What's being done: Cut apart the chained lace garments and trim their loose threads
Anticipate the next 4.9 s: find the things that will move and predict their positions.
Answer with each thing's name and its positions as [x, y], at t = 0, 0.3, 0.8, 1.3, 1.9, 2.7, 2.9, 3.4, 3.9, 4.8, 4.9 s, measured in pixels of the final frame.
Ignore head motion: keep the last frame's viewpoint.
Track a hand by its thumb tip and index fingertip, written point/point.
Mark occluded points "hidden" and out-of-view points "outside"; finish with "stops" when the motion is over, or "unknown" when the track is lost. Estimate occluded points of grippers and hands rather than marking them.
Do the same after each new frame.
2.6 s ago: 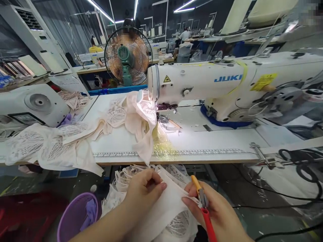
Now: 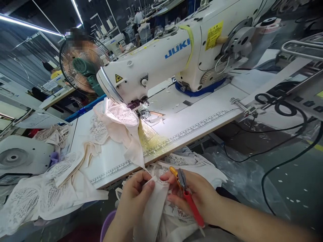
scissors with red and orange handles: [181, 193] [180, 196] [185, 181] [181, 182] [182, 189] [190, 196] [191, 196] [188, 183] [172, 186] [183, 195] [182, 195]
pale pink lace bra: [159, 212] [158, 217] [169, 219] [170, 221] [165, 222] [163, 220] [163, 220] [161, 216] [150, 220] [152, 214] [152, 214]
left hand: [153, 179]/[152, 185] [150, 183]/[151, 187] [161, 189]/[161, 195] [158, 190]/[163, 198] [158, 192]/[161, 198] [154, 190]/[154, 200] [155, 190]/[155, 200] [153, 187]/[153, 195] [147, 191]/[145, 192] [149, 186]/[145, 188] [149, 186]/[146, 188]

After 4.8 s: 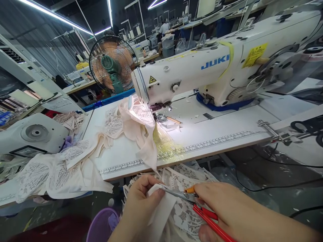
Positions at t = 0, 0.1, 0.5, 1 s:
scissors with red and orange handles: [198, 206] [198, 206] [198, 207] [206, 199]
right hand: [197, 235]/[206, 214] [195, 233]/[206, 214] [200, 228]/[209, 220] [182, 206]/[186, 196]

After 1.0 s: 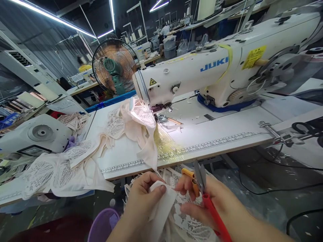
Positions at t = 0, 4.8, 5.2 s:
left hand: [166, 185]/[162, 187] [108, 190]/[115, 180] [95, 142]/[102, 135]

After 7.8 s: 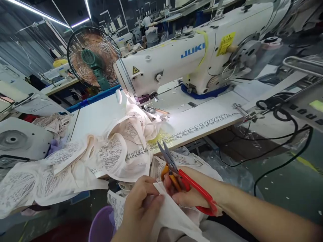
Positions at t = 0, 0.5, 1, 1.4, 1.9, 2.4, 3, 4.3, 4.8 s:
scissors with red and orange handles: [182, 176] [182, 178] [183, 186] [194, 181] [195, 188] [192, 184] [195, 196] [191, 194] [187, 191]
pale pink lace bra: [169, 216] [170, 213] [164, 215] [167, 206] [166, 208] [172, 213] [166, 209] [162, 211] [163, 210]
left hand: [159, 195]/[162, 199] [160, 191]/[158, 198] [155, 190]/[156, 197] [148, 191]/[147, 192] [141, 190]/[139, 190] [171, 189]/[172, 195] [164, 183]/[162, 189] [155, 182]/[153, 190] [159, 182]/[160, 186]
right hand: [176, 204]/[171, 190] [173, 193]/[171, 186] [168, 194]/[172, 189] [179, 195]/[180, 181] [176, 185]/[181, 184] [173, 192]/[181, 186] [199, 223]/[209, 202] [183, 205]/[197, 197] [173, 201]/[177, 191]

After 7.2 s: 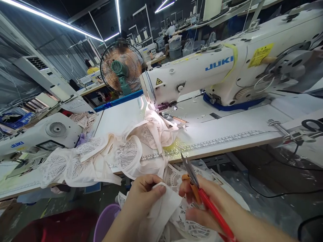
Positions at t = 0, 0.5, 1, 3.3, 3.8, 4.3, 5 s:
scissors with red and orange handles: [200, 192] [198, 196] [215, 185] hidden [165, 153] [213, 187] [198, 168]
pale pink lace bra: [167, 215] [157, 225] [170, 214] [172, 209] [172, 209] hidden hidden
pale pink lace bra: [136, 149] [136, 149] [136, 149] [138, 152] [136, 152] [166, 206] [173, 201]
left hand: [169, 186]/[165, 189] [166, 190]/[163, 189] [164, 183]/[167, 172] [130, 137]/[126, 129] [112, 131]/[118, 125] [123, 214]/[128, 199] [158, 174]/[163, 182]
right hand: [179, 208]/[184, 198] [176, 195]/[182, 195] [192, 192]/[199, 193] unknown

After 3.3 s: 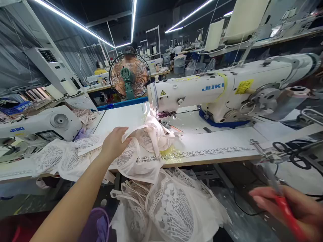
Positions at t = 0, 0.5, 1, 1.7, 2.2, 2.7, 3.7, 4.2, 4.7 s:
scissors with red and orange handles: hidden [161, 155] [199, 186] [188, 170] [172, 160] [166, 160] [174, 184] [177, 180] [186, 185]
pale pink lace bra: [135, 153] [133, 153] [156, 206] [162, 203] [163, 203] [159, 199] [162, 212] [165, 211] [158, 208]
left hand: [131, 137]/[129, 129] [116, 129]/[121, 125] [117, 204]/[123, 192] [153, 174]/[156, 181] [150, 174]/[153, 184] [147, 173]/[153, 177] [156, 190]/[162, 191] [158, 188]/[162, 190] [153, 178]/[155, 174]

